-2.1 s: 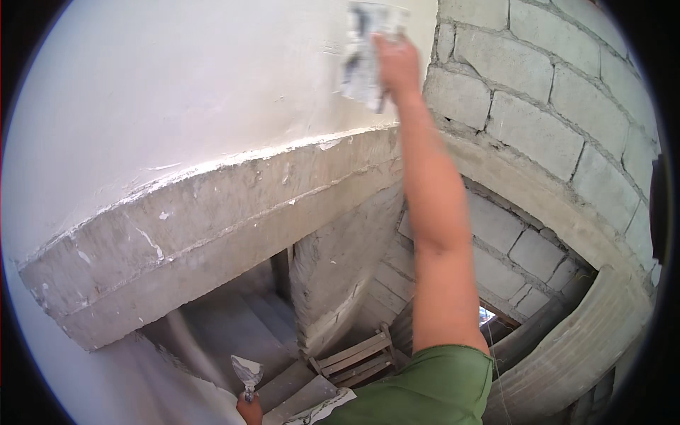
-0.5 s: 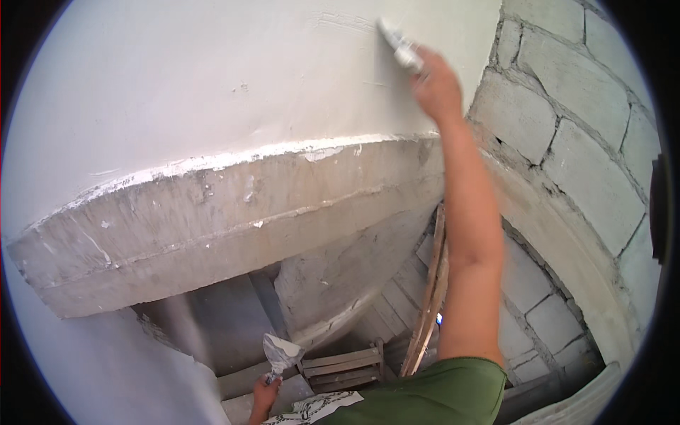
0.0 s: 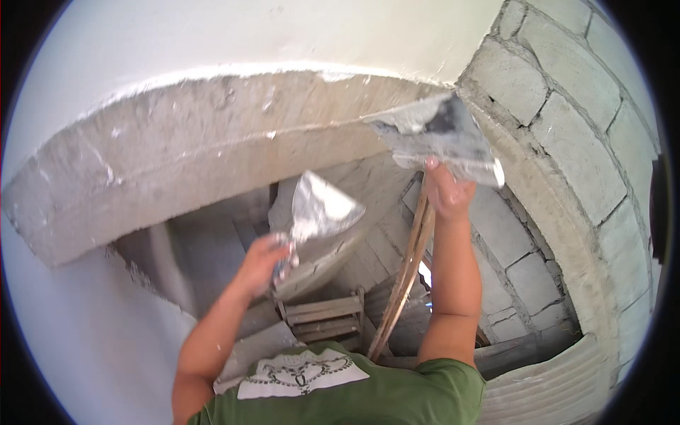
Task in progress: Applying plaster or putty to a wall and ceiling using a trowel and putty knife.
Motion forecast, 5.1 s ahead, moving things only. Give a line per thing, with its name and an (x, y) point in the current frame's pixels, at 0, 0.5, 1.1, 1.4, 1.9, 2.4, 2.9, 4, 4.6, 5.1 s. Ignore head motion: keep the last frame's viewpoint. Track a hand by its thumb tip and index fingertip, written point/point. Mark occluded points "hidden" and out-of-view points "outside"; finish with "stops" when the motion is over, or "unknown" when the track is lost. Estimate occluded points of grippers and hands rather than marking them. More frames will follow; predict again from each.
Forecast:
wide rectangular plastering trowel: (438, 136) (345, 235) (327, 247) (388, 178) (453, 79) (453, 68) outside (347, 41) outside outside
putty knife with blue handle: (314, 217) (295, 222) (304, 240) (275, 233) (221, 329) (219, 317) (209, 310) (244, 300) (241, 308) (222, 302)
left hand: (290, 248)/(294, 250) (277, 248)/(280, 253) (269, 260)/(273, 239) (252, 263)/(254, 245) (225, 352)/(218, 348) (221, 344)/(215, 337) (207, 335)/(204, 330) (245, 328)/(237, 324) (245, 335)/(240, 332) (226, 331)/(222, 328)
right hand: (428, 160)/(433, 139) (354, 251)/(343, 231) (352, 226)/(331, 216) (418, 171)/(403, 157) (475, 67)/(472, 70) (470, 51)/(466, 54) outside (362, 60)/(348, 32) (370, 8)/outside outside

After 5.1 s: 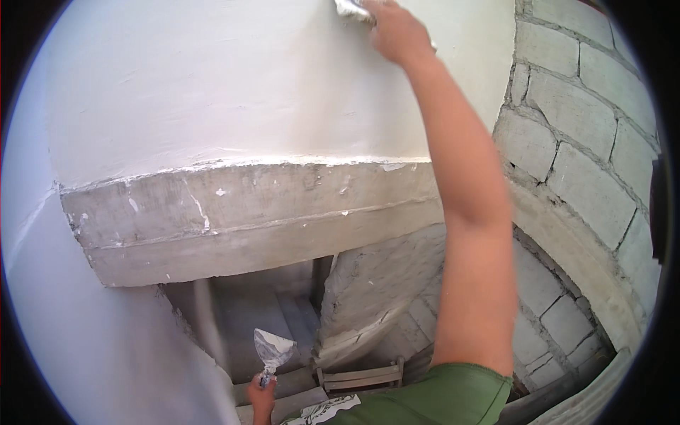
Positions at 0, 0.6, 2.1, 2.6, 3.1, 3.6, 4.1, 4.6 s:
wide rectangular plastering trowel: (355, 10) outside (485, 162) (467, 161) (466, 145) (426, 89) (363, 84) (450, 80)
putty knife with blue handle: (272, 355) (258, 356) (274, 318) (267, 339) (268, 335) (250, 337) (250, 348) (285, 338)
left hand: (273, 380)/(268, 378) (259, 382)/(256, 380) (269, 349)/(273, 343) (269, 368)/(271, 366) (268, 362)/(272, 359) (249, 364)/(255, 360) (248, 377)/(251, 368) (285, 366)/(286, 358)
right hand: (379, 29)/(368, 9) (383, 17)/outside (495, 151)/(492, 152) (484, 150)/(479, 152) (476, 132)/(471, 136) (430, 65)/(429, 75) (381, 103)/(384, 79) (457, 100)/(458, 82)

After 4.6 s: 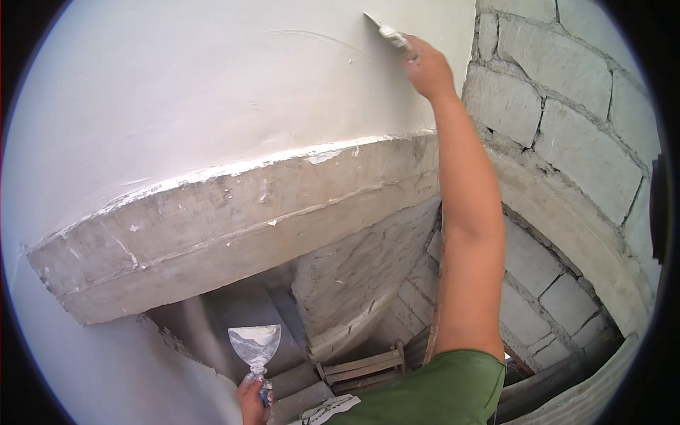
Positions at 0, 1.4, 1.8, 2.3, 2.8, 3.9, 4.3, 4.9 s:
wide rectangular plastering trowel: (393, 37) (400, 242) (365, 271) (344, 285) (383, 266) (459, 63) (460, 62) (423, 122)
putty knife with blue handle: (256, 352) (291, 315) (274, 258) (271, 257) (264, 283) (287, 311) (297, 302) (289, 306)
left hand: (260, 380)/(261, 372) (287, 350)/(289, 344) (324, 294)/(294, 286) (319, 290)/(287, 287) (294, 321)/(276, 315) (307, 345)/(297, 339) (310, 337)/(303, 331) (304, 338)/(295, 333)
right hand: (407, 59)/(405, 37) (412, 258)/(410, 223) (377, 286)/(369, 261) (351, 301)/(342, 280) (389, 283)/(389, 258) (467, 73)/(465, 58) (464, 80)/(464, 65) (438, 131)/(430, 110)

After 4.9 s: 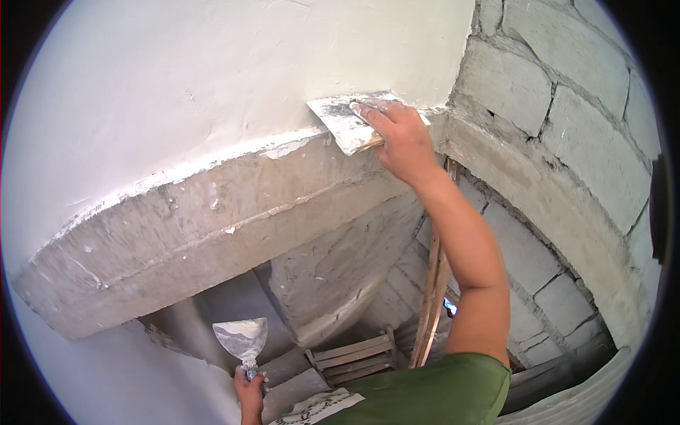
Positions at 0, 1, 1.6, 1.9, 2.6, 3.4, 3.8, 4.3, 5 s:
wide rectangular plastering trowel: (354, 119) (432, 161) (307, 245) (289, 328) outside outside (231, 131) outside outside
putty knife with blue handle: (243, 344) (247, 345) (239, 359) (223, 342) (220, 373) (215, 364) (223, 372) (214, 369) (216, 371)
left hand: (263, 375)/(255, 369) (261, 375)/(257, 371) (256, 387)/(255, 382) (238, 367)/(226, 357) (241, 392)/(233, 388) (236, 384)/(231, 383) (241, 391)/(236, 389) (232, 388)/(231, 388) (236, 390)/(235, 389)
right hand: (382, 127)/(362, 99) (429, 200)/(428, 169) (327, 266)/(318, 242) (299, 313)/(286, 311) outside outside (257, 147)/(229, 119) outside outside

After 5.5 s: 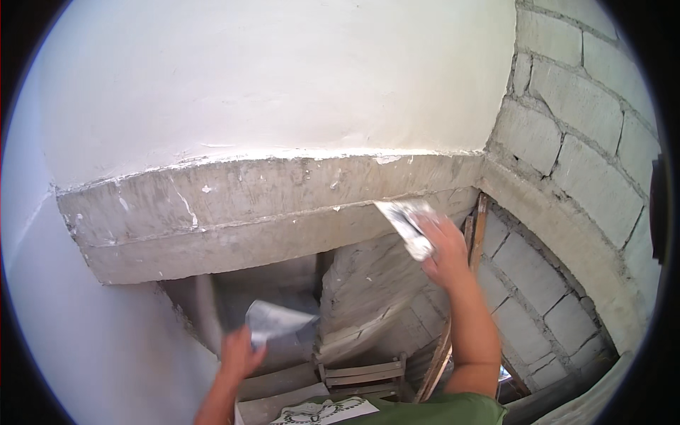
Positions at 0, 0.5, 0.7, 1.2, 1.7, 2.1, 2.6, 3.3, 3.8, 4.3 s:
wide rectangular plastering trowel: (408, 225) (423, 393) (416, 389) (398, 380) (398, 395) (405, 402) (393, 398) (397, 389) stops
putty knife with blue handle: (273, 322) (398, 38) (387, 40) (397, 70) (376, 41) (402, 103) outside (360, 50) (364, 41) (370, 24)
left hand: (268, 343)/(256, 332) (348, 45)/(361, 3) (346, 42)/(355, 3) (355, 68)/(354, 47) (334, 41)/(348, 9) (372, 98)/(378, 77) (361, 29)/(351, 27) (322, 53)/(341, 18) (329, 45)/(331, 24) (337, 22)/(332, 17)
right hand: (426, 250)/(418, 219) (412, 390)/(415, 391) (408, 403)/(411, 405) (400, 381)/(401, 382) (398, 393)/(399, 396) (400, 395)/(398, 397) (394, 396)/(394, 397) (399, 384)/(393, 386) (401, 385)/(398, 385) (401, 377)/(396, 380)

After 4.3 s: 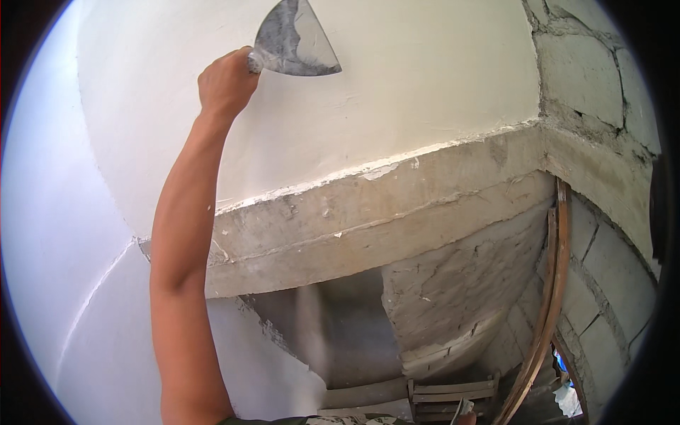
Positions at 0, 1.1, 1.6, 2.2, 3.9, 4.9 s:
wide rectangular plastering trowel: (462, 411) hidden (476, 341) outside (288, 170) (271, 193)
putty knife with blue handle: (289, 45) (347, 172) (343, 277) hidden (290, 383) (304, 377)
left hand: (255, 66)/(250, 63) (295, 159)/(293, 149) (300, 276)/(311, 258) (319, 397)/(317, 395) (289, 400)/(286, 400) (294, 393)/(300, 393)
right hand: (465, 403)/(462, 405) (460, 387)/(459, 389) (474, 352)/(484, 346) (259, 1)/outside (301, 172)/(270, 160) (283, 225)/(269, 199)

